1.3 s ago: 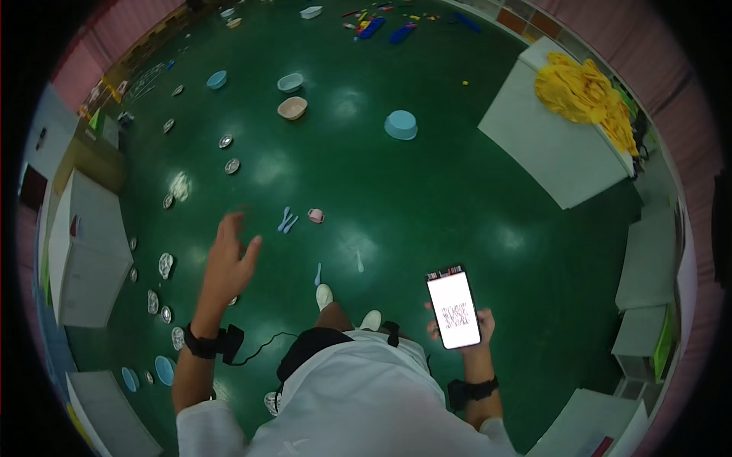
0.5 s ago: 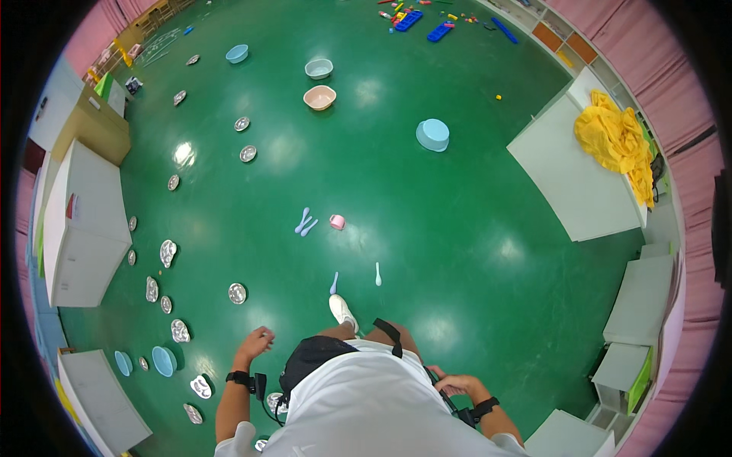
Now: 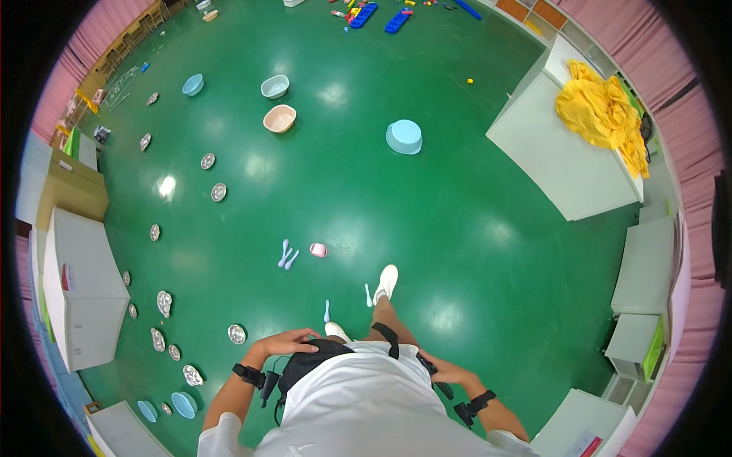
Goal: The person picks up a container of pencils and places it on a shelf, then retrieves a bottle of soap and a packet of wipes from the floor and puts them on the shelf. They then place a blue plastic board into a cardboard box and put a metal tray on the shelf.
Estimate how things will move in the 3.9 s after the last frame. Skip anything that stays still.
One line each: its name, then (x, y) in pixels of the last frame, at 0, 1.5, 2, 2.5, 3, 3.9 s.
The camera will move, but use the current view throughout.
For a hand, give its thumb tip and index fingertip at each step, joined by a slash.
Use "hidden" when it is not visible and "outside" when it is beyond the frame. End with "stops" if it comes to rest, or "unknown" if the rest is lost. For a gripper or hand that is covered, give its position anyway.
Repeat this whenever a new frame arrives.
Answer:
left hand: (317, 346)/(321, 335) (314, 77)/(310, 85) (326, 35)/(322, 42) (318, 9)/(316, 13) (329, 8)/(330, 14) outside
right hand: (426, 378)/(417, 346) (403, 81)/(409, 95) (397, 45)/(399, 61) (386, 11)/(384, 14) outside outside

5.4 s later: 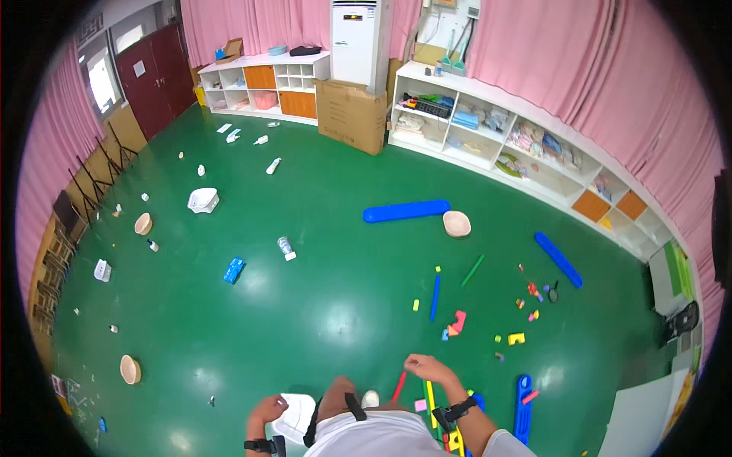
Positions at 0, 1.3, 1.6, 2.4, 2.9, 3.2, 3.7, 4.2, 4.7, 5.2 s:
cylindrical container of pencils: (438, 69) (438, 69) (438, 69) (438, 69) (438, 69) (438, 69) (438, 70) (435, 72) (425, 61) (400, 66)
left hand: (285, 404)/(283, 403) (299, 179)/(297, 183) (309, 139)/(307, 142) (362, 98)/(361, 101) (394, 83)/(394, 86) (406, 84)/(405, 86) (418, 78)/(417, 80) (434, 66)/(432, 65) (426, 59)/(421, 59) (399, 64)/(395, 66)
right hand: (406, 365)/(406, 365) (375, 144)/(375, 149) (369, 127)/(370, 132) (406, 94)/(406, 98) (428, 79)/(430, 80) (439, 73)/(443, 71) (434, 71)/(441, 70) (433, 74)/(436, 73) (425, 70)/(422, 65) (404, 74)/(396, 69)

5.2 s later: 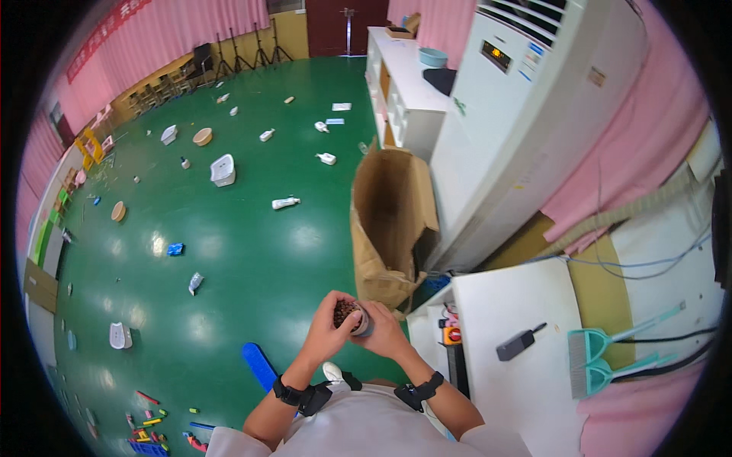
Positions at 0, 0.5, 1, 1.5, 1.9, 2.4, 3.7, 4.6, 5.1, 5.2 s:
cylindrical container of pencils: (352, 316) (267, 248) (254, 164) (294, 107) (347, 83) (400, 72) (417, 77) stops
left hand: (357, 309)/(351, 299) (266, 236)/(260, 233) (254, 155)/(247, 152) (292, 111)/(292, 102) (346, 85)/(349, 79) (398, 74)/(404, 70) (326, 92)/(322, 94) (252, 94)/(249, 97) (235, 91)/(234, 93) (235, 88)/(234, 90)
right hand: (362, 334)/(369, 303) (272, 269)/(274, 239) (259, 184)/(262, 165) (291, 121)/(301, 112) (344, 93)/(353, 88) (395, 81)/(406, 79) (359, 73)/(359, 75) (273, 72)/(273, 73) (256, 73)/(257, 73) (257, 71)/(258, 72)

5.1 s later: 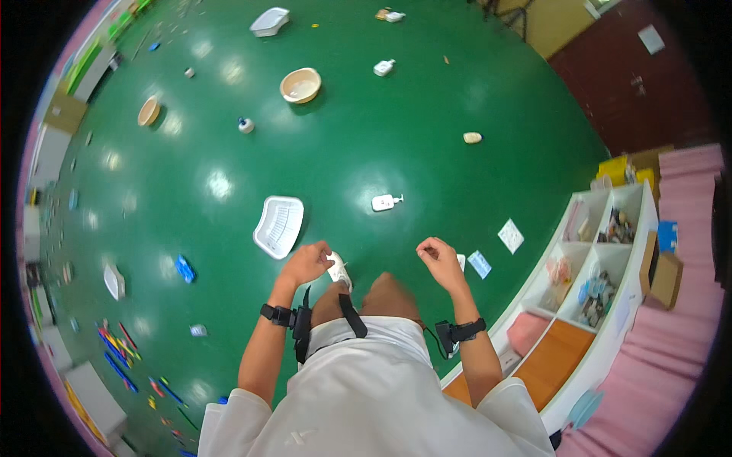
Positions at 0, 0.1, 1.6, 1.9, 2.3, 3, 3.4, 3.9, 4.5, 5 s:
white pump soap bottle: (384, 202) (384, 202) (379, 205) (378, 204) (404, 194) (444, 219) (505, 240) (560, 225) (599, 223) (606, 245)
left hand: (331, 259)/(327, 251) (342, 230)/(338, 222) (379, 183)/(377, 182) (379, 181)/(377, 180) (391, 168)/(392, 165) (423, 163)/(429, 162) (501, 216)/(520, 225) (550, 221)/(565, 225) (597, 216)/(602, 224) (606, 223)/(611, 228)
right hand: (422, 248)/(422, 247) (432, 234)/(432, 233) (378, 200)/(386, 212) (379, 199)/(387, 212) (400, 193)/(411, 200) (434, 217)/(452, 230) (495, 238)/(510, 252) (555, 222)/(566, 235) (597, 219)/(600, 232) (602, 243)/(607, 253)

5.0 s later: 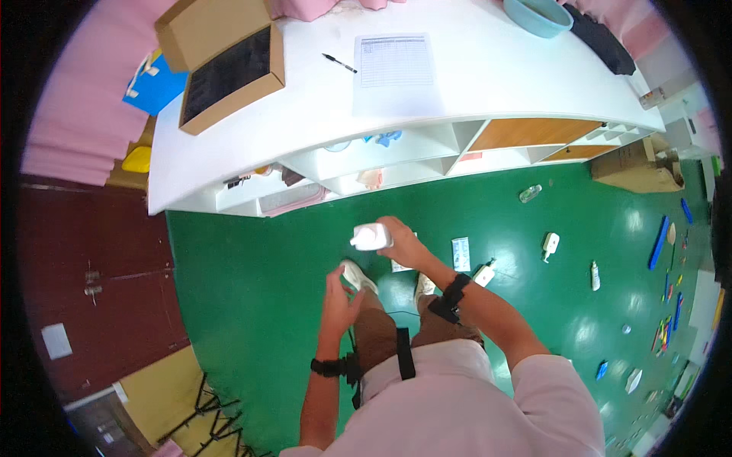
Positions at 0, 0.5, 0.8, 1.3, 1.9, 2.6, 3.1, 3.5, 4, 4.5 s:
white pump soap bottle: (371, 236) (350, 198) (339, 177) (327, 152) stops
left hand: (363, 288)/(345, 264) (313, 275)/(308, 259) (310, 273)/(308, 259) (310, 275)/(311, 264) (354, 284)/(358, 277) (409, 289)/(410, 284) (436, 263)/(433, 261) (445, 252)/(442, 251) (426, 239)/(424, 238) (431, 219)/(429, 217)
right hand: (381, 249)/(377, 220) (337, 171)/(343, 149) (336, 163)/(338, 149) (360, 200)/(367, 185) (415, 322)/(414, 325) (435, 336)/(431, 338) (456, 321)/(454, 321) (474, 298)/(473, 299) (466, 278)/(467, 271) (460, 250)/(466, 244)

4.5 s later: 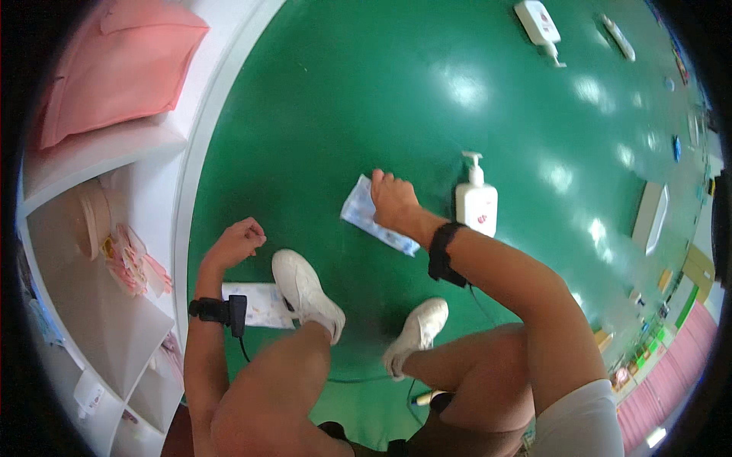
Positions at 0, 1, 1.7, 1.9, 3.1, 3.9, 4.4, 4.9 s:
blue and white face mask packet: (375, 219) (285, 193) (157, 212) (154, 201) (160, 186) stops
white patterned wipes packet: (261, 305) (261, 305) (261, 305) (261, 305) (253, 306) (266, 189) (288, 200) (163, 233)
left hand: (266, 231)/(262, 230) (258, 210)/(257, 180) (154, 237)/(151, 232) (152, 222)/(149, 218) (232, 303)/(214, 291) (223, 193)/(213, 170) (227, 213)/(214, 183) (118, 267)/(131, 241)
right hand: (383, 205)/(384, 180) (327, 159)/(337, 139) (354, 185)/(341, 152) (376, 190)/(354, 159) (383, 184)/(351, 156) (342, 191)/(339, 154) (331, 187)/(317, 167) (375, 200)/(349, 165)

